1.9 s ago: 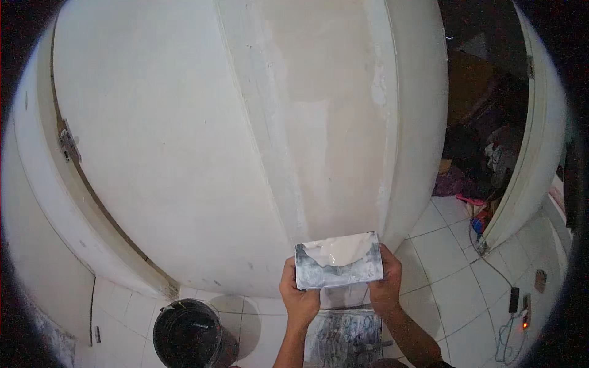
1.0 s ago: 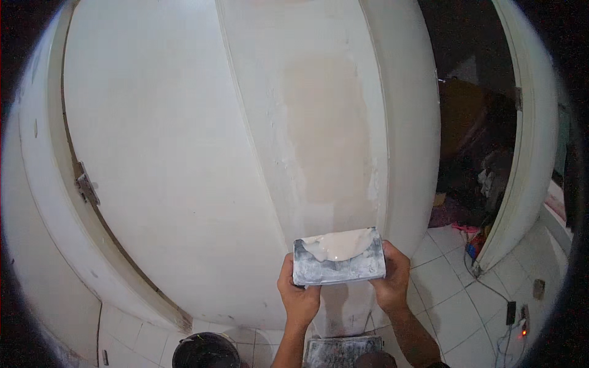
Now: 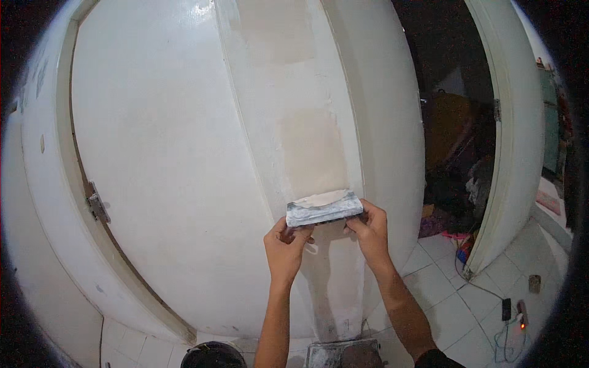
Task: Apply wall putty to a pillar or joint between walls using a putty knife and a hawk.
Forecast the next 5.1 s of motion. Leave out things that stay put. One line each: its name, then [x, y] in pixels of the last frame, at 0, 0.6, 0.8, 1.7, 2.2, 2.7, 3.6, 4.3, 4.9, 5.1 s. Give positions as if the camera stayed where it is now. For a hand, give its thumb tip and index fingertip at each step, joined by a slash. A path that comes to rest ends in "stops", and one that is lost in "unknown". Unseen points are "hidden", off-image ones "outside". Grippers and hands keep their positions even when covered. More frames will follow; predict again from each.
rectangular plastering trowel (hawk): [324, 210] [314, 140] [278, 51] [331, 200] [274, 2] [357, 227] [269, 10] [358, 282] [346, 201] [331, 170]
left hand: [312, 226]/[307, 217] [295, 141]/[294, 166] [264, 55]/[260, 74] [317, 204]/[317, 223] [259, 7]/[261, 31] [346, 245]/[343, 263] [254, 22]/[255, 44] [346, 299]/[332, 288] [333, 215]/[333, 228] [319, 183]/[318, 198]
right hand: [350, 220]/[345, 207] [337, 128]/[339, 143] [307, 47]/[307, 57] [357, 190]/[354, 206] [309, 1]/[307, 15] [387, 221]/[382, 231] [306, 13]/[302, 26] [387, 282]/[383, 272] [373, 197]/[368, 207] [363, 163]/[359, 175]

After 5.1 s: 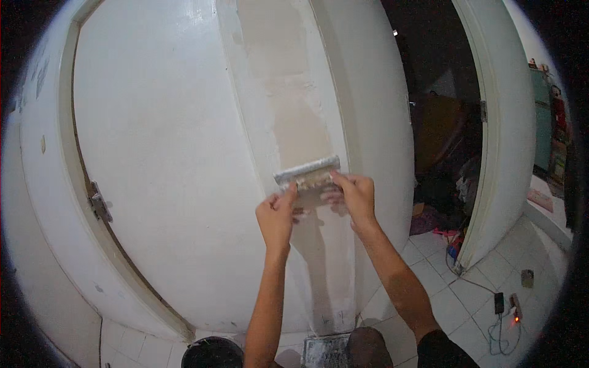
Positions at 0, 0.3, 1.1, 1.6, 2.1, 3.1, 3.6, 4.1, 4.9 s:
rectangular plastering trowel (hawk): [308, 174] [307, 105] [313, 134] [299, 43] [317, 101] [288, 7] [315, 74] [318, 141] outside
left hand: [296, 184]/[296, 195] [287, 122]/[285, 135] [293, 143]/[291, 156] [279, 44]/[280, 52] [291, 107]/[288, 106] [268, 5]/[266, 10] [294, 79]/[290, 82] [298, 131]/[301, 150] outside
right hand: [335, 172]/[332, 181] [339, 113]/[330, 119] [340, 137]/[337, 146] [327, 38]/[325, 45] [352, 93]/[349, 98] [311, 2]/[310, 11] [351, 73]/[340, 66] [342, 142]/[340, 156] outside

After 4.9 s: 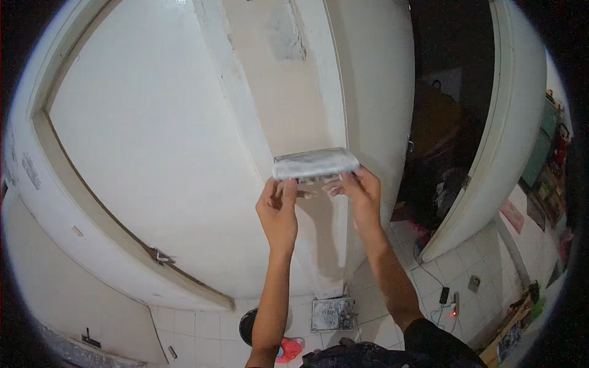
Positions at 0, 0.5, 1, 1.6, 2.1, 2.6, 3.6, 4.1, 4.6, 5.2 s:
rectangular plastering trowel (hawk): [316, 166] [328, 238] [316, 207] [329, 167] [316, 220] [301, 142] [273, 321] [302, 309] [319, 301] hidden
left hand: [297, 183]/[297, 182] [315, 247]/[315, 249] [301, 215]/[303, 229] [304, 184]/[304, 188] [304, 228]/[305, 235] [281, 149]/[284, 166] [283, 297]/[286, 287] [297, 314]/[299, 307] [310, 331]/[308, 324] [351, 299]/[345, 296]
right hand: [344, 174]/[338, 175] [339, 243]/[339, 238] [333, 206]/[331, 211] [351, 175]/[348, 172] [332, 220]/[332, 222] [327, 144]/[321, 147] [353, 315]/[353, 307] [386, 337]/[386, 337] [356, 327]/[353, 325] [403, 279]/[399, 275]

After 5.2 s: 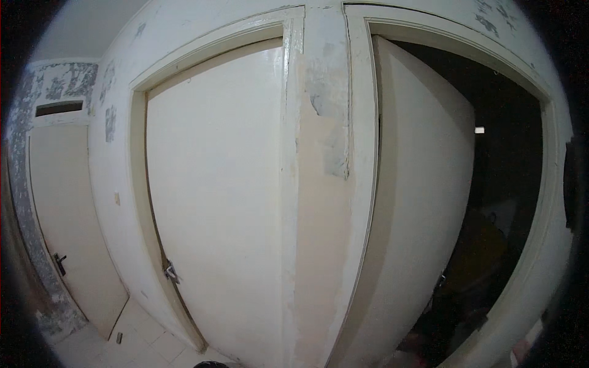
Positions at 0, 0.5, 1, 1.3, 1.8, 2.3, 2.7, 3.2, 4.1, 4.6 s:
rectangular plastering trowel (hawk): hidden hidden hidden hidden hidden outside outside [393, 274] [376, 231] [369, 275]
left hand: outside outside outside outside outside outside [326, 359]/[320, 352] [329, 327]/[331, 321] [230, 355]/[230, 351] [227, 367]/[226, 363]
right hand: outside outside outside outside outside outside outside [406, 274]/[406, 261] [387, 238]/[384, 224] [380, 281]/[371, 273]

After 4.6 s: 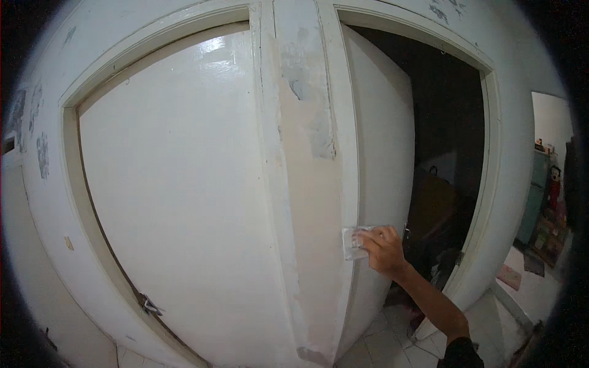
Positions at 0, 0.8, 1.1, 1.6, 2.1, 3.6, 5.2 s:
rectangular plastering trowel (hawk): [358, 243] [347, 213] [348, 262] [338, 168] [330, 196] [330, 293] outside
right hand: [370, 244]/[359, 240] [350, 219]/[340, 211] [348, 270]/[339, 266] [348, 169]/[342, 154] [329, 206]/[323, 194] [333, 302]/[319, 297] outside

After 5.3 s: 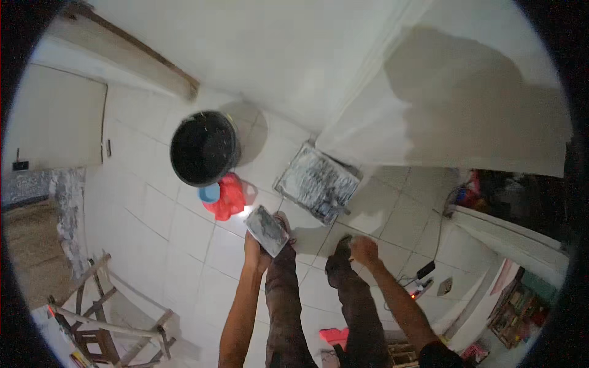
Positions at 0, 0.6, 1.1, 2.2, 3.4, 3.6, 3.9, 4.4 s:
rectangular plastering trowel (hawk): [267, 231] [265, 218] [262, 213] [279, 233] [273, 243] [272, 240] [279, 235] [272, 226]
putty knife with dark handle: [335, 203] [335, 203] [303, 243] [304, 254] [305, 265] [303, 264] [302, 260] [324, 235]
left hand: [236, 233]/[244, 226] [259, 212]/[266, 207] [249, 214]/[256, 203] [274, 229]/[273, 220] [259, 229]/[270, 237] [261, 227]/[268, 230] [280, 227]/[275, 217] [262, 219]/[270, 212]
right hand: [332, 254]/[337, 253] [318, 226]/[320, 218] [303, 234]/[306, 225] [303, 240]/[306, 232] [306, 249]/[306, 241] [304, 247]/[304, 240] [306, 245]/[306, 237] [326, 226]/[331, 218]

